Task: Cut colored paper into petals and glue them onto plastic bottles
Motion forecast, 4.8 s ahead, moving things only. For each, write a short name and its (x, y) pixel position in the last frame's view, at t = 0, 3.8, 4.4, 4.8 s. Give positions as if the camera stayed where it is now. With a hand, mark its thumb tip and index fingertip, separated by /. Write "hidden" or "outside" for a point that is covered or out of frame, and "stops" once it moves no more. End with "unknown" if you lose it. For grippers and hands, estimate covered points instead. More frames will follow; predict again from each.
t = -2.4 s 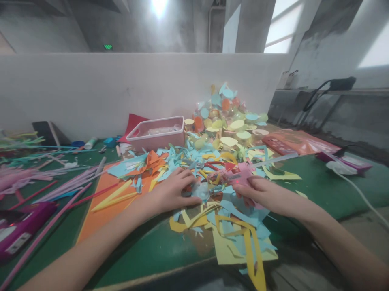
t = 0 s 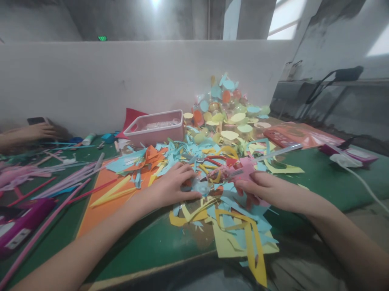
pink hot glue gun: (247, 171) (289, 170) stops
clear plastic bottle piece: hidden (173, 102) (190, 163) (191, 167)
left hand: (202, 196)/(195, 185) (178, 104)/(175, 103) (200, 178)/(198, 158) (201, 178)/(194, 157)
right hand: (232, 179)/(243, 198) (264, 187)/(285, 205) (192, 148)/(202, 160) (193, 153)/(204, 163)

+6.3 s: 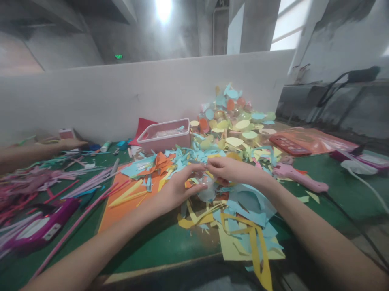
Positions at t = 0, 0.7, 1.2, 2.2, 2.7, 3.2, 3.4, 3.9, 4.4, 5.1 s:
clear plastic bottle piece: (205, 177) (204, 180) (205, 181) (203, 176) (204, 187) (207, 189) (203, 183) stops
left hand: (206, 186)/(206, 171) (204, 187)/(196, 182) (202, 193)/(202, 182) (202, 195)/(198, 183) (194, 194)/(202, 190) (201, 206)/(199, 204) (197, 198)/(195, 194) (197, 204)/(196, 181) (207, 201)/(198, 186) (202, 199)/(203, 195)
right hand: (204, 171)/(216, 175) (204, 171)/(215, 175) (205, 171)/(216, 173) (207, 171)/(214, 175) (213, 187)/(214, 193) unknown

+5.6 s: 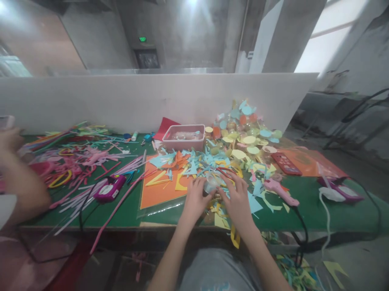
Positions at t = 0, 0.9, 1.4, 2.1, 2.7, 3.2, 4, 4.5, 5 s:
left hand: (213, 190)/(210, 181) (215, 192)/(215, 180) (216, 194)/(217, 180) (217, 193)/(216, 179) (210, 193)/(209, 181) (157, 165)/(156, 163) (165, 164)/(159, 162) (159, 163)/(159, 162) (162, 166)/(158, 164)
right hand: (220, 186)/(219, 175) (225, 189)/(223, 190) (223, 190)/(220, 186) (226, 188)/(225, 179) (223, 189)/(223, 176) (251, 178)/(251, 185) (249, 180)/(250, 188) (246, 180)/(248, 190) (241, 185)/(242, 192)

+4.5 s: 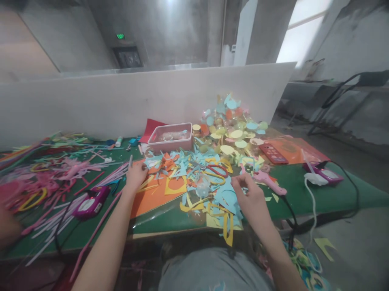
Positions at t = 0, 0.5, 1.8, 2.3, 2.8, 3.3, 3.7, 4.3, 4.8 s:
light blue paper square: (153, 162) (153, 162) (153, 162) (153, 162) (153, 162) (153, 162) (142, 171) (128, 180) (178, 180)
left hand: (147, 169)/(147, 168) (150, 171)/(146, 170) (147, 169)/(147, 171) (146, 167)/(145, 167) (149, 171)/(146, 170) (144, 170)/(144, 169) (137, 171)/(137, 169) (128, 183)/(124, 182) (172, 182)/(154, 168)
right hand: (232, 179)/(235, 188) (229, 183)/(231, 190) (227, 183)/(230, 191) (226, 183)/(228, 191) (225, 183)/(228, 191) (227, 183)/(229, 190) (227, 183)/(229, 191) (226, 183)/(229, 192) (211, 197)/(203, 184)

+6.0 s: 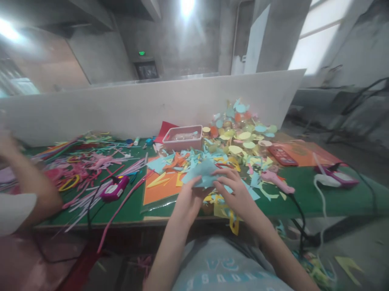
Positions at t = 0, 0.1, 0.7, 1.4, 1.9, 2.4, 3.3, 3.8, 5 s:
light blue paper square: (202, 174) (205, 173) (209, 176) (214, 181) (215, 182) (215, 183) (215, 184) (211, 164) (234, 176)
left hand: (204, 175)/(205, 168) (204, 174)/(205, 167) (208, 175)/(203, 171) (210, 180)/(208, 180) (210, 182)/(205, 191) (208, 185)/(204, 197) (208, 188)/(200, 200) (205, 176)/(200, 187) (227, 183)/(217, 179)
right hand: (215, 182)/(212, 188) (216, 178)/(214, 185) (220, 173)/(221, 180) (219, 176)/(218, 176) (219, 177)/(219, 181) (219, 177)/(219, 181) (222, 177)/(222, 181) (222, 176)/(224, 170) (241, 167)/(250, 182)

